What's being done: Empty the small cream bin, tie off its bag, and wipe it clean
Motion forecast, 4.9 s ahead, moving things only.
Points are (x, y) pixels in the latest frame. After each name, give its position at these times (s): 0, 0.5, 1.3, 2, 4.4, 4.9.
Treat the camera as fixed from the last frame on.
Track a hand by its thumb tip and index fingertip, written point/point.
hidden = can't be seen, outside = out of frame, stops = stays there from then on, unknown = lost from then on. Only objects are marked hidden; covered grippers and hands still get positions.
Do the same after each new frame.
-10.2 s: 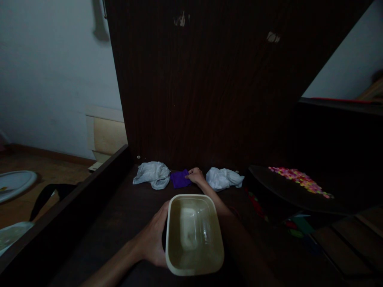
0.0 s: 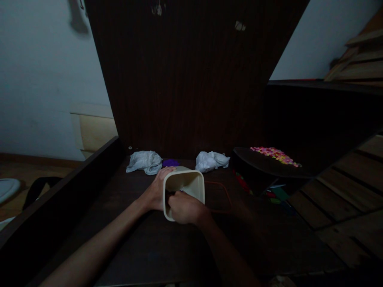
small cream bin: (184, 191) (185, 191) (185, 181) (180, 191) (178, 192) (180, 195)
purple wiping cloth: hidden (184, 200) (180, 203) (176, 206) hidden hidden

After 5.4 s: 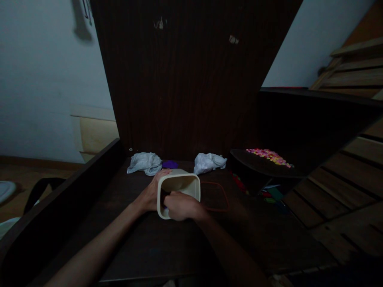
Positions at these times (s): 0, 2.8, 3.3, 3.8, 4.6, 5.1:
small cream bin: (178, 191) (177, 189) (178, 191) (177, 189) (180, 179) (178, 183)
purple wiping cloth: hidden (164, 208) (165, 206) (167, 203) (167, 192) (164, 192)
left hand: (171, 204)/(170, 175) (170, 205)/(171, 174) (172, 205)/(171, 174) (171, 205)/(170, 173) (171, 199)/(166, 169) (173, 203)/(161, 170)

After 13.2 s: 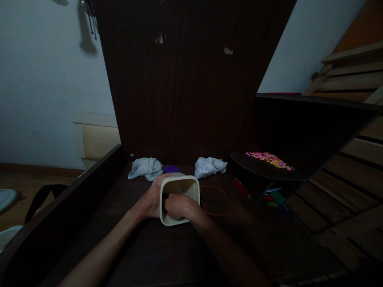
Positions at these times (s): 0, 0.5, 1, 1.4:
purple wiping cloth: hidden (176, 205) (178, 210) (179, 215)

